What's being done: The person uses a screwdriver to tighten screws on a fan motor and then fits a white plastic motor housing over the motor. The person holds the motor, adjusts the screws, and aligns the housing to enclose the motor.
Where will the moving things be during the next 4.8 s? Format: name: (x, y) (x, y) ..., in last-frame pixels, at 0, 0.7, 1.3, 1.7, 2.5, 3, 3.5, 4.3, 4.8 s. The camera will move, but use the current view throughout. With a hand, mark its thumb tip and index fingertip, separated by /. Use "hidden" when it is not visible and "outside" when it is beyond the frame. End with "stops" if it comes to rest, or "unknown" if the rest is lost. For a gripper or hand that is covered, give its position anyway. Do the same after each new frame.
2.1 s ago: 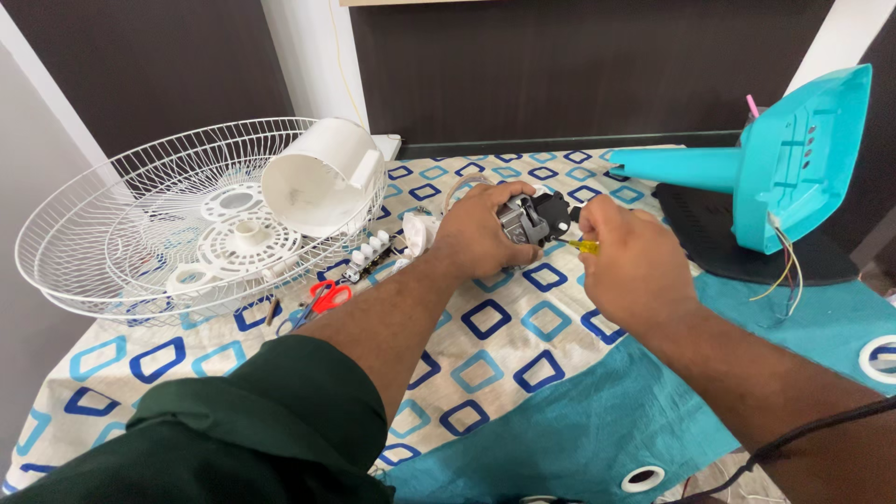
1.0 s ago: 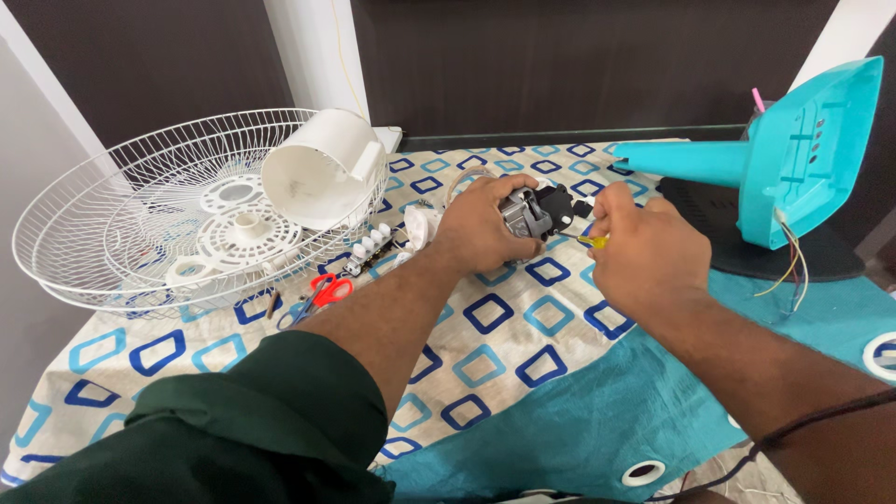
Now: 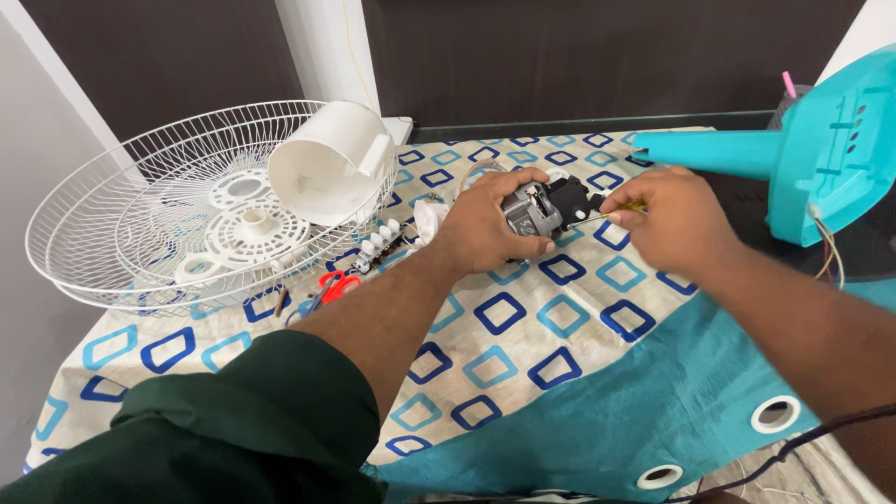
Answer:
yellow-handled screwdriver: (627, 209) (620, 228) (607, 271) (596, 279) (596, 258) (582, 265) (601, 258) (604, 250) (596, 250)
right hand: (608, 217)/(606, 207) (603, 239)/(602, 226) (598, 270)/(597, 279) (586, 274)/(583, 285) (599, 241)/(566, 262) (562, 232)/(571, 256) (607, 225)/(583, 256) (602, 232)/(574, 248) (593, 267)/(604, 253)

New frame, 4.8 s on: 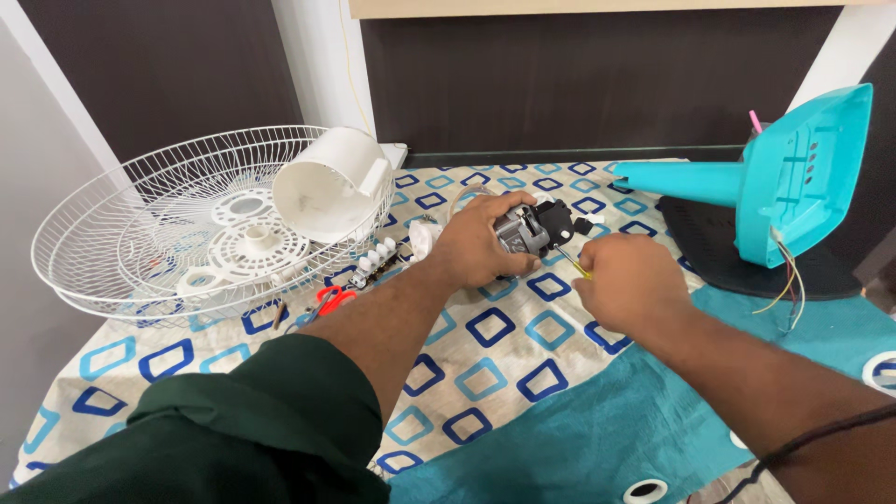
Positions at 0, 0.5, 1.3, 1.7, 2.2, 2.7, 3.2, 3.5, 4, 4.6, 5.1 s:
yellow-handled screwdriver: (582, 272) (605, 274) (594, 248) (596, 258) (601, 274) (589, 307) (582, 306) (580, 306) (603, 293) (590, 270) (592, 268)
left hand: (534, 273)/(531, 202) (531, 284)/(546, 216) (535, 282)/(544, 215) (536, 285)/(545, 212) stops
right hand: (580, 288)/(590, 275) (596, 282)/(594, 271) (615, 257)/(593, 247) (585, 270)/(592, 266) (603, 281)/(606, 299) (588, 284)/(572, 296) (576, 287)/(564, 299) (576, 287)/(564, 299) (575, 271)/(581, 285) (580, 285)/(592, 272) (593, 282)/(591, 265)

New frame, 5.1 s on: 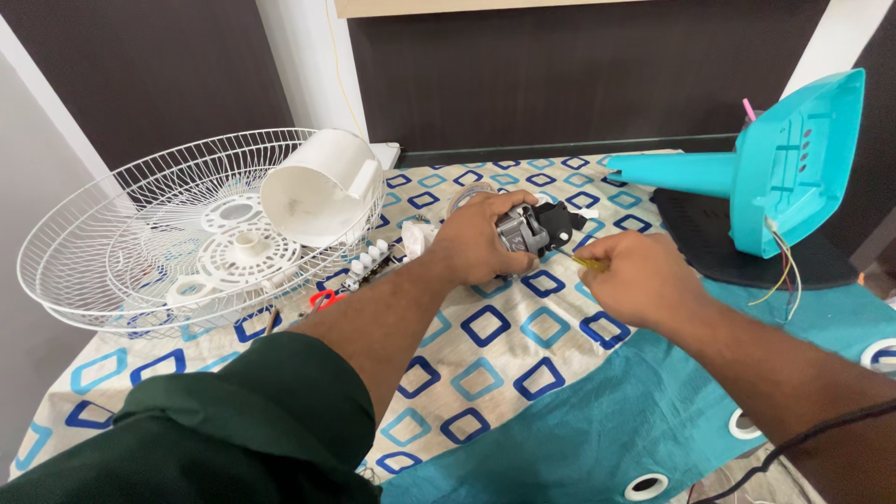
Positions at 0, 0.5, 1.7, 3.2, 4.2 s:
right hand: (589, 277)/(586, 261) (587, 269)/(586, 266) (590, 289)/(583, 265) (584, 249)/(576, 271) (581, 254)/(577, 269)

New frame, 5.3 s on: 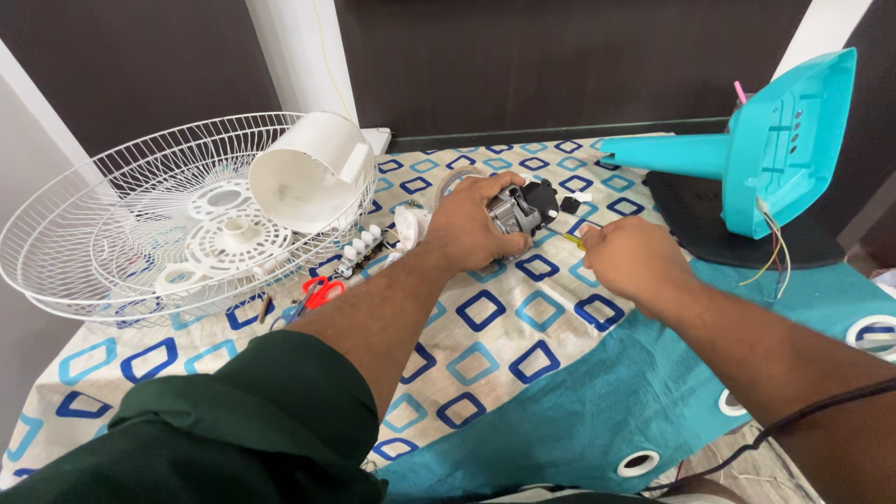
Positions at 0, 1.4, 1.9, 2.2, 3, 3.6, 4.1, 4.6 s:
right hand: (583, 235)/(594, 265) (571, 245)/(573, 236) (575, 245)/(581, 238) (571, 233)/(596, 255) (581, 250)/(574, 232) (572, 237)/(577, 231) (572, 243)/(588, 212) (573, 232)/(592, 207)

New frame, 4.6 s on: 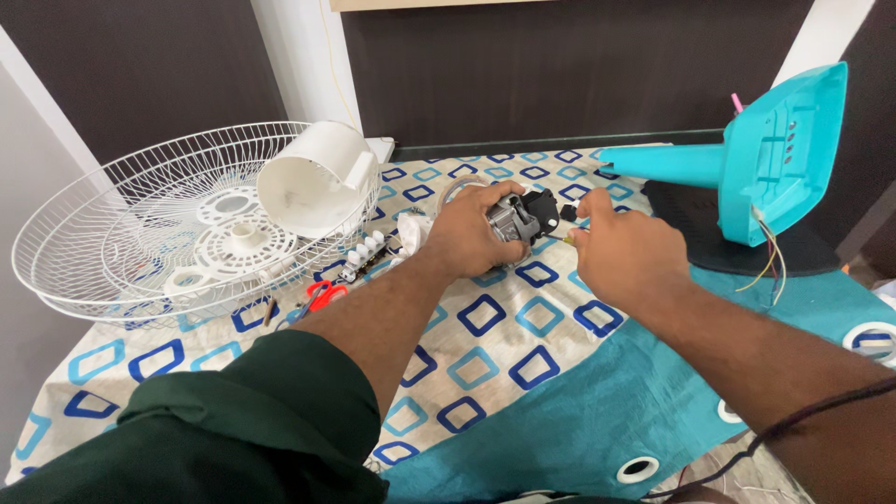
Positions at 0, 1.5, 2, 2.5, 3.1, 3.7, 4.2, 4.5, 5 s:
yellow-handled screwdriver: (568, 239) hidden hidden (634, 281) stops
right hand: (574, 239)/(593, 214) (548, 234)/(545, 243) (543, 238)/(547, 256) (547, 229)/(537, 200) (554, 240)/(554, 203) (550, 242)/(543, 253) (549, 236)/(544, 244) (550, 238)/(544, 244) (546, 245)/(551, 253)

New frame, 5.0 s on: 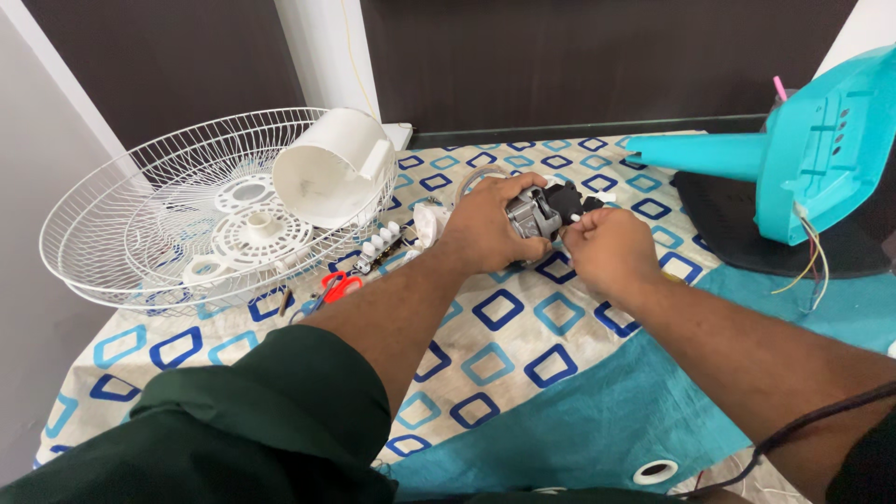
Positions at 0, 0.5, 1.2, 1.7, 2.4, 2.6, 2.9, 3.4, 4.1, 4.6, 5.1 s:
grey and black fan motor: (538, 211) (542, 213) (539, 235) (526, 232) stops
yellow-handled screwdriver: (673, 277) (633, 262) (630, 279) (603, 259) (598, 258) (598, 257) (605, 243) (593, 248) (593, 238) (588, 237) (585, 237)
left hand: (541, 255)/(540, 184) (546, 255)/(545, 186) (588, 214)/(543, 179) (573, 187)/(526, 172) (577, 186)/(529, 166) (579, 186)/(531, 167) (579, 184)/(531, 168) (576, 187)/(531, 169) (579, 184)/(530, 163) (576, 189)/(529, 169) (575, 189)/(528, 170)
right hand: (567, 238)/(572, 246) (643, 278)/(659, 280) (617, 268)/(604, 290) (600, 245)/(575, 269) (603, 247)/(580, 266) (605, 246)/(584, 264) (600, 258)/(624, 250) (594, 239)/(601, 283) (594, 249)/(621, 255) (591, 243)/(621, 266) (588, 245)/(615, 260)

